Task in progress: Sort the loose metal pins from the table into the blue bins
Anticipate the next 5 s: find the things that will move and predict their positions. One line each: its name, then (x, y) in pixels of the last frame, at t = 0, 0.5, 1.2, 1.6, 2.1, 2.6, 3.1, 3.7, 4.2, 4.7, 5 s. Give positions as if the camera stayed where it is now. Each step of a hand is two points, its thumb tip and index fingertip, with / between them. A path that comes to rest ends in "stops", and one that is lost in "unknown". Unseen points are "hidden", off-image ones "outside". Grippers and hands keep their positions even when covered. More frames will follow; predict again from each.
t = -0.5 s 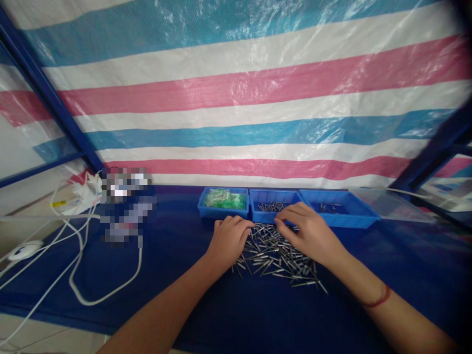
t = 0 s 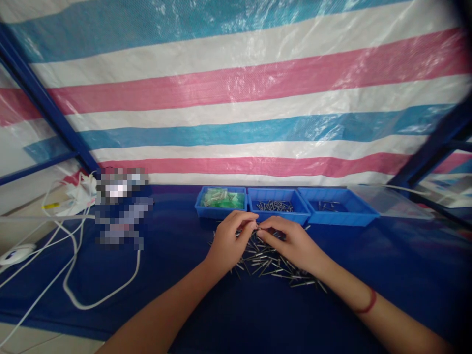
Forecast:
metal pin: (257, 227) (258, 227) (259, 224) (302, 191) hidden hidden hidden hidden hidden hidden hidden
metal pin: hidden hidden hidden hidden hidden (256, 230) (258, 227) (258, 225) (333, 200) hidden hidden
left hand: (254, 226)/(259, 222) (255, 227)/(258, 225) (255, 226)/(257, 225) (257, 238)/(258, 228) (256, 240)/(255, 240) (253, 233)/(258, 229) (256, 229)/(256, 224) (254, 227)/(256, 225) (253, 239)/(257, 233) (254, 236)/(254, 239) (253, 231)/(256, 232)
right hand: (260, 234)/(256, 234) (259, 234)/(254, 234) (262, 229)/(259, 230) (309, 197)/(307, 199) (327, 193)/(331, 195) (265, 235)/(260, 234) (258, 238)/(257, 243) (263, 227)/(261, 230) (341, 197)/(348, 205) (315, 197)/(317, 197) (272, 229)/(265, 224)

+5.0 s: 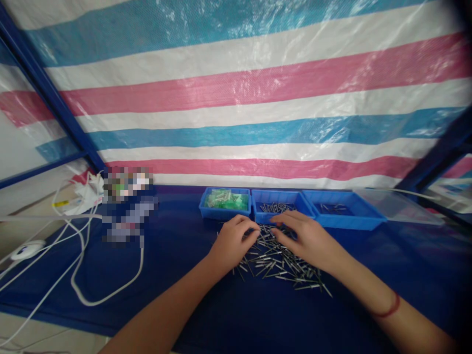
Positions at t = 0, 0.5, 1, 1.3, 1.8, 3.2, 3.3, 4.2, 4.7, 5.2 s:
metal pin: (260, 229) (265, 229) (265, 229) (265, 225) (320, 198) hidden hidden hidden hidden hidden
metal pin: hidden hidden hidden hidden hidden (263, 228) (263, 228) (266, 226) (327, 203) hidden
right hand: (277, 231)/(270, 225) (269, 227)/(267, 232) (269, 227)/(266, 230) (271, 227)/(268, 229) (325, 201)/(331, 209) (267, 234)/(261, 233) (266, 235)/(259, 235) (272, 227)/(270, 230) (337, 203)/(343, 206) (282, 229)/(277, 226)

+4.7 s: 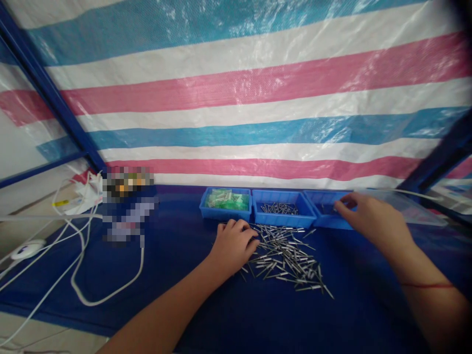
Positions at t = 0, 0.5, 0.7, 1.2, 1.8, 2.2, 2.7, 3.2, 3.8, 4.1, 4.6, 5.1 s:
metal pin: hidden hidden (263, 229) (267, 231) (267, 228) (298, 199) hidden hidden hidden hidden hidden hidden
left hand: (258, 241)/(258, 238) (261, 232)/(263, 233) (260, 230)/(263, 232) (268, 237)/(270, 238) (266, 234)/(264, 235) (267, 242)/(263, 230) (260, 241)/(261, 242) (260, 241)/(257, 243) (255, 227)/(256, 230) (258, 230)/(260, 231) (261, 235)/(263, 236) (262, 230)/(260, 231)
right hand: (338, 203)/(344, 207) (283, 229)/(278, 226) (269, 242)/(262, 232) (270, 230)/(268, 234) (274, 229)/(270, 232) (309, 205)/(307, 205) (332, 196)/(334, 193) (272, 238)/(270, 240) (271, 233)/(269, 237) (272, 229)/(269, 233) stops

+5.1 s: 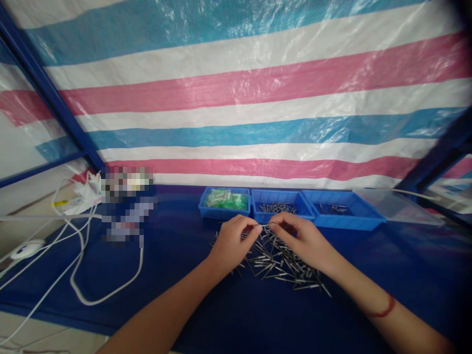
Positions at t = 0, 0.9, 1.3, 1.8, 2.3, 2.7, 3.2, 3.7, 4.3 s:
metal pin: hidden hidden hidden (264, 233) (265, 230) (268, 230) (327, 198) hidden hidden
left hand: (261, 230)/(259, 231) (263, 246)/(259, 247) (263, 248)/(260, 249) (260, 233)/(261, 235) (264, 237)/(264, 239) (263, 236)/(261, 237) (264, 248)/(262, 236) (259, 239)/(259, 243) (261, 233)/(265, 233)
right hand: (271, 226)/(269, 231) (304, 206)/(304, 208) (273, 236)/(274, 243) (269, 237)/(266, 240) (267, 229)/(267, 233) (271, 233)/(268, 234) (332, 200)/(340, 211) (296, 210)/(298, 213) (268, 229)/(265, 232)

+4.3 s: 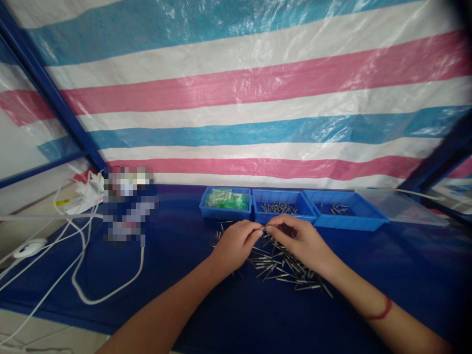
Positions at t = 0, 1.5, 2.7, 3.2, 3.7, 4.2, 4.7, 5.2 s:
metal pin: hidden hidden hidden (263, 229) (265, 232) (266, 228) (324, 202) hidden
left hand: (262, 233)/(266, 233) (259, 239)/(257, 241) (265, 245)/(262, 246) (259, 227)/(260, 228) (267, 239)/(265, 246) (261, 230)/(261, 232) (273, 256)/(270, 243) (272, 259)/(265, 252)
right hand: (268, 229)/(266, 232) (317, 202)/(319, 205) (274, 235)/(275, 243) (267, 233)/(265, 237) (268, 232)/(268, 237) (270, 232)/(267, 231) (333, 198)/(338, 201) (281, 232)/(282, 235)

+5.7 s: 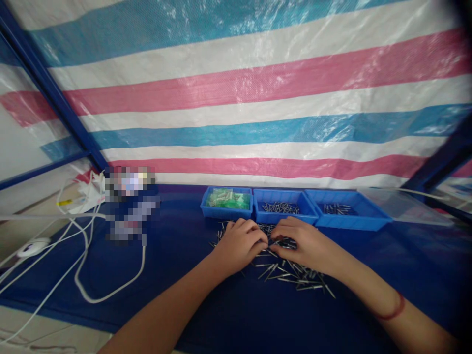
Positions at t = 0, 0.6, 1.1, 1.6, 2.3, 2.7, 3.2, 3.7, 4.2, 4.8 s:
metal pin: hidden (267, 230) (268, 228) (269, 231) (338, 198) hidden hidden hidden hidden hidden
left hand: (268, 246)/(266, 246) (263, 230)/(264, 229) (267, 236)/(267, 234) (270, 239)/(269, 241) (270, 250)/(267, 243) (271, 254)/(268, 250) (266, 235)/(266, 237) (265, 229)/(264, 228) (263, 229)/(265, 227) (291, 298)/(293, 263)
right hand: (275, 247)/(272, 245) (271, 235)/(267, 236) (273, 230)/(271, 231) (273, 229)/(269, 232) (341, 199)/(347, 204) (310, 203)/(310, 206) (271, 237)/(266, 236) (267, 236)/(262, 239) (274, 226)/(272, 227) (318, 202)/(319, 205)

